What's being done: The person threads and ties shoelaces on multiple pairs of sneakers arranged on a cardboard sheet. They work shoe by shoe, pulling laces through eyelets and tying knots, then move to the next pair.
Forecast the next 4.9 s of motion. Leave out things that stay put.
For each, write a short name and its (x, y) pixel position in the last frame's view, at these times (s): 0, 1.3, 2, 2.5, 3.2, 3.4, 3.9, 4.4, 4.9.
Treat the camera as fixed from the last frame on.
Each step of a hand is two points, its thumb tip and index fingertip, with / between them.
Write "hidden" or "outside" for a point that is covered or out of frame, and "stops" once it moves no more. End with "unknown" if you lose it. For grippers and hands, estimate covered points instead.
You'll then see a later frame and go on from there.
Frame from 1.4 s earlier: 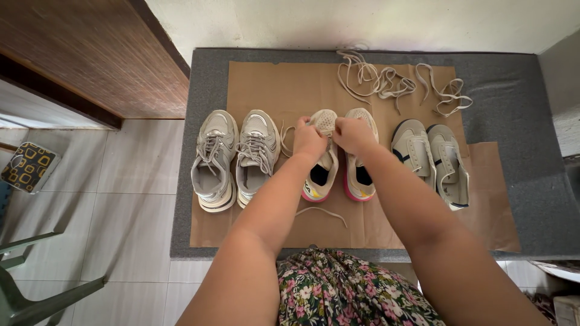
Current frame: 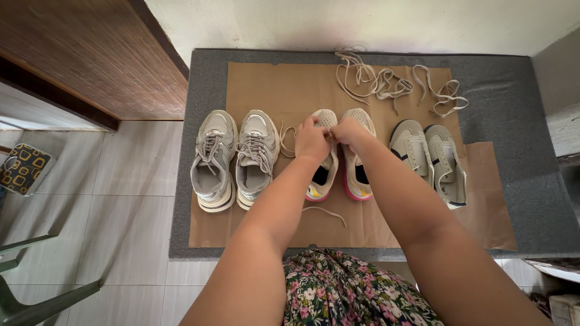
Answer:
cream shoelace: (328, 134) (315, 139) (319, 134) stops
left hand: (327, 139)/(329, 135) (309, 131)/(308, 128) (315, 124)/(314, 120) (320, 131)/(321, 127) (327, 134)/(320, 130) (325, 135)/(320, 130) (322, 133)/(318, 130) (321, 134)/(316, 134) (317, 132)/(314, 130)
right hand: (333, 131)/(334, 135) (325, 136)/(325, 135) (329, 132)/(327, 126) (334, 129)/(330, 121) (335, 132)/(333, 130) (333, 131)/(332, 126) (329, 130)/(331, 133) (329, 129)/(330, 125) (327, 139)/(332, 130)

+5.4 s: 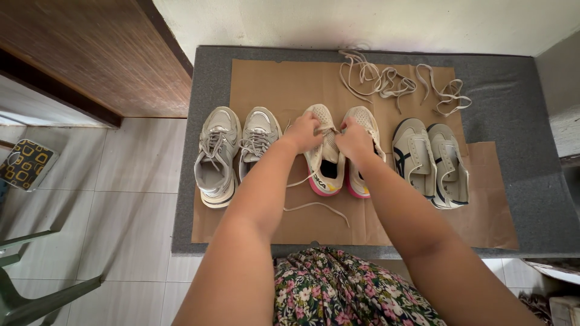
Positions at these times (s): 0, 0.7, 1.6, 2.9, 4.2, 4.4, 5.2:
cream shoelace: (330, 131) (338, 132) (337, 137) (421, 140) (411, 183) (418, 185) (372, 163)
left hand: (321, 138)/(318, 131) (328, 165)/(311, 145) (312, 172)/(303, 142) (419, 94)/(420, 58) (461, 128)/(460, 129) (452, 127)/(454, 124) (324, 130)/(325, 129)
right hand: (339, 137)/(344, 128) (353, 122)/(345, 126) (350, 131)/(346, 131) (459, 124)/(448, 121) (424, 160)/(441, 155) (349, 146)/(354, 132) (328, 145)/(329, 153)

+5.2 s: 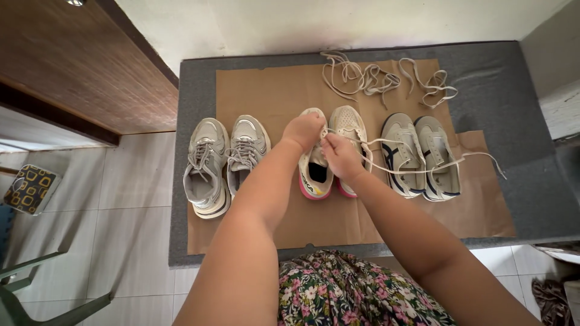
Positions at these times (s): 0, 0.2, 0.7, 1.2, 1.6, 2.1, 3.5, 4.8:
cream shoelace: (368, 156) (368, 153) (368, 148) (383, 148) (404, 158) (406, 156) (370, 151) (380, 149)
left hand: (318, 128)/(320, 127) (315, 117)/(313, 114) (315, 143)/(309, 114) (323, 141)/(328, 124) (362, 152)/(365, 145) (357, 148)/(359, 142) (309, 116)/(308, 114) (321, 129)/(321, 126)
right hand: (322, 142)/(325, 150) (318, 146)/(323, 150) (354, 125)/(348, 133) (426, 132)/(420, 135) (472, 163)/(464, 160) (485, 171)/(476, 166) (323, 142)/(327, 144) (337, 126)/(335, 124)

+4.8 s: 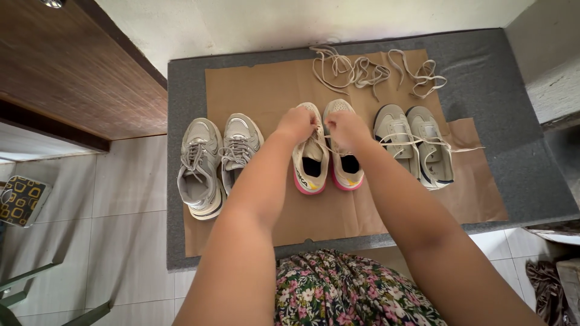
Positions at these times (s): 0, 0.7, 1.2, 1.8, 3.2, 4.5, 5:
left hand: (313, 127)/(313, 125) (303, 131)/(308, 127) (304, 126)/(303, 120) (302, 126)/(307, 126) (302, 123)/(301, 118) (310, 133)/(295, 119) (300, 134)/(290, 127)
right hand: (329, 123)/(327, 121) (319, 130)/(320, 126) (312, 138)/(309, 133) (310, 140)/(310, 134) (314, 135)/(313, 134) (311, 130)/(314, 127) (321, 127)/(325, 127)

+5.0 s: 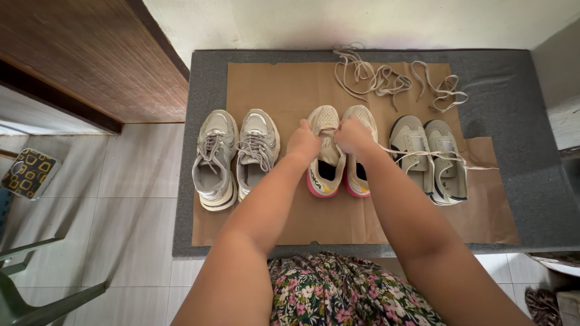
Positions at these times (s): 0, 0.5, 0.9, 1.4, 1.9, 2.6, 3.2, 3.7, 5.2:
cream shoelace: (383, 149) (389, 151) (391, 150) (388, 150) (389, 154) (393, 153) (397, 152) (387, 150) (385, 144)
left hand: (316, 136)/(306, 128) (330, 129)/(335, 122) (332, 122)/(334, 123) (329, 128)/(331, 128) (327, 134)/(331, 132) (312, 129)/(315, 123) (321, 128)/(321, 127) (317, 131)/(320, 125) (323, 126)/(316, 124)
right hand: (338, 131)/(341, 131) (343, 151)/(345, 151) (347, 131)/(344, 128) (340, 137)/(340, 134) (330, 157)/(334, 153) (332, 132)/(332, 127) (331, 132)/(333, 129) (332, 141)/(334, 136) (331, 134)/(329, 130)

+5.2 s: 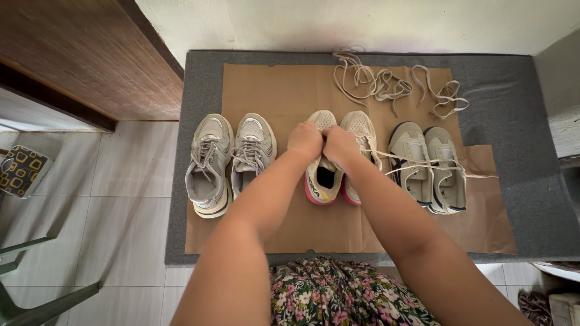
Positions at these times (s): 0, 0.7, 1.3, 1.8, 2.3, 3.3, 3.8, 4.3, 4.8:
cream sneaker with pink heel: (323, 159) (324, 160) (320, 163) (320, 162) (336, 162) (336, 162) (336, 162) (323, 170) (312, 168)
cream shoelace: (379, 154) (380, 156) (379, 157) (384, 159) (390, 172) (434, 162) (411, 160) (392, 164) (385, 161)
left hand: (317, 134)/(310, 131) (318, 141)/(316, 137) (324, 141)/(322, 135) (325, 139)/(325, 137) (334, 167)/(334, 159) (427, 158)/(427, 152) (327, 139)/(331, 136) (334, 148)/(334, 144) (322, 147)/(323, 149)
right hand: (325, 143)/(323, 139) (335, 130)/(335, 134) (325, 158)/(329, 157) (344, 149)/(343, 147) (359, 149)/(358, 152) (496, 177)/(497, 171) (367, 156)/(366, 152) (343, 147)/(345, 145) (343, 151)/(348, 151)

